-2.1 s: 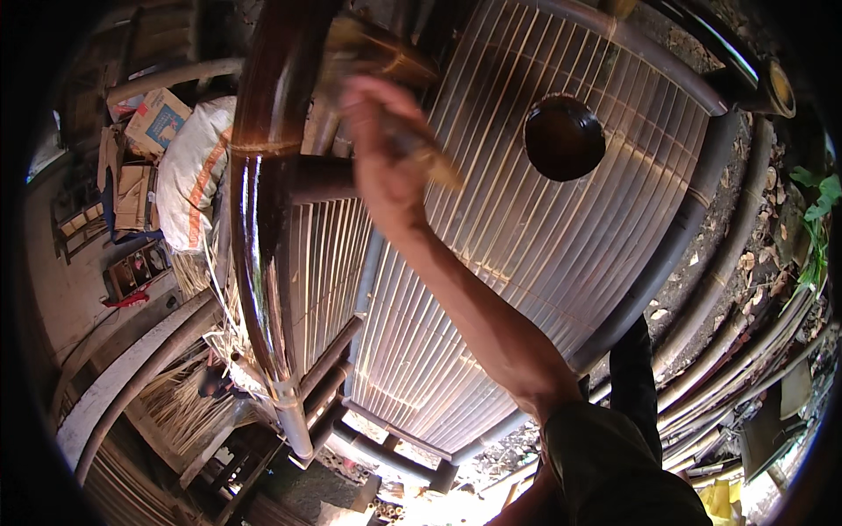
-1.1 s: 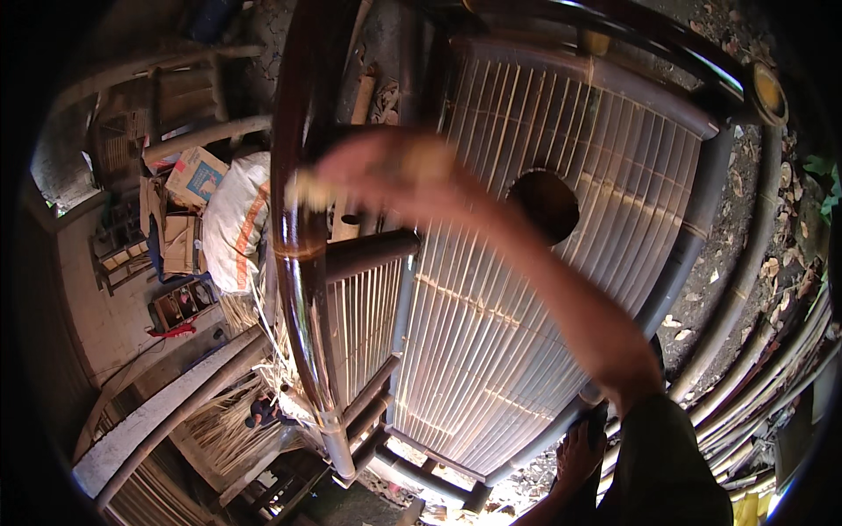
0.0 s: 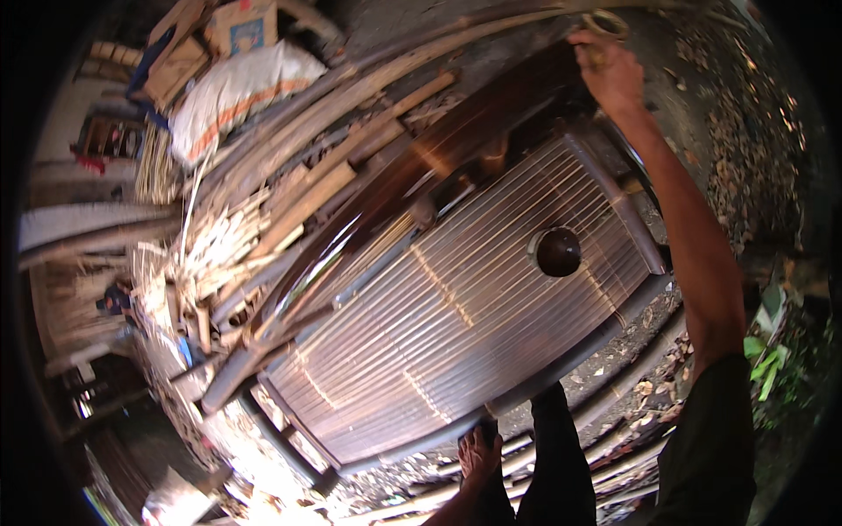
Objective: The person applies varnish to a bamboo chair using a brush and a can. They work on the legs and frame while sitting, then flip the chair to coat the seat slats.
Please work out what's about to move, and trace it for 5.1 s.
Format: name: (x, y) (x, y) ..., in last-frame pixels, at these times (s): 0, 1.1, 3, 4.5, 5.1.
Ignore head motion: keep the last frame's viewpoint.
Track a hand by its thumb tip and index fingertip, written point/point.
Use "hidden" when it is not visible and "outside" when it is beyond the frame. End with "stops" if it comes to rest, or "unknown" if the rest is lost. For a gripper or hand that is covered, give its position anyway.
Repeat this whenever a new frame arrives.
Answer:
wooden-handled varnish brush: (596, 55) outside (348, 328) (302, 330) (337, 308)
left hand: (501, 437)/(479, 425) (527, 420)/(504, 413) (512, 434)/(489, 419) (478, 452)/(465, 432) (494, 448)/(472, 430)
right hand: (584, 49)/(574, 36) outside (355, 341)/(335, 322) (292, 365)/(290, 352) (397, 216)/(401, 206)

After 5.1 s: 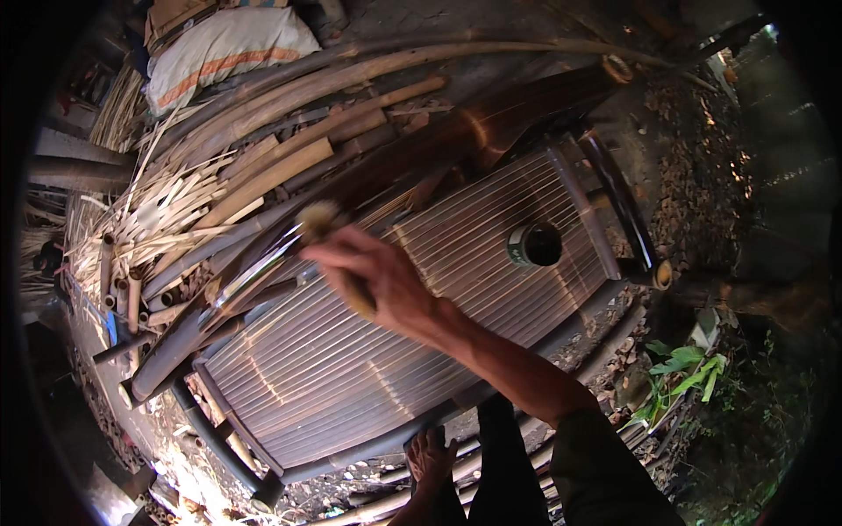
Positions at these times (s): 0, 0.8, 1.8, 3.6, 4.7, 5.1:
wooden-handled varnish brush: (339, 263) (633, 98) (544, 243) (269, 340) (176, 320) (151, 358)
left hand: (458, 445)/(433, 426) (469, 430)/(442, 418) (468, 430)/(442, 418) (434, 448)/(410, 442) (373, 434)/(363, 435) (357, 436)/(353, 436)
right hand: (435, 169)/(433, 163) (622, 90)/(623, 83) (533, 243)/(532, 233) (265, 335)/(252, 334) (194, 319)/(190, 317) (163, 356)/(159, 353)

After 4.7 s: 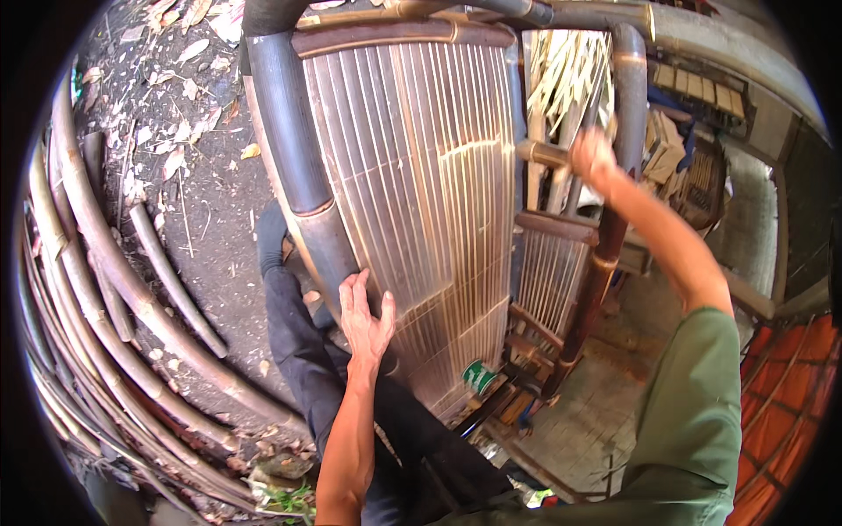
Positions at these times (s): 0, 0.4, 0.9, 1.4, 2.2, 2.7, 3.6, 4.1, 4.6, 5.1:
wooden-handled varnish brush: (599, 139) (604, 63) (668, 71) (652, 134) (644, 189) (605, 298) (522, 160) (549, 97) (537, 53) (526, 161)
left hand: (383, 292)/(365, 268) (386, 272)/(363, 251) (381, 248)/(361, 226) (382, 255)/(365, 233) (379, 255)/(365, 232) (392, 269)/(384, 249) (378, 252)/(368, 230) (374, 238)/(362, 215) (376, 233)/(368, 212) (373, 245)/(364, 226)
right hand: (585, 156)/(584, 145) (592, 75)/(593, 68) (664, 73)/(660, 64) (643, 140)/(636, 133) (644, 212)/(641, 197) (601, 301)/(595, 294) (508, 156)/(512, 146) (538, 89)/(538, 82) (524, 51)/(521, 44) (523, 162)/(519, 154)

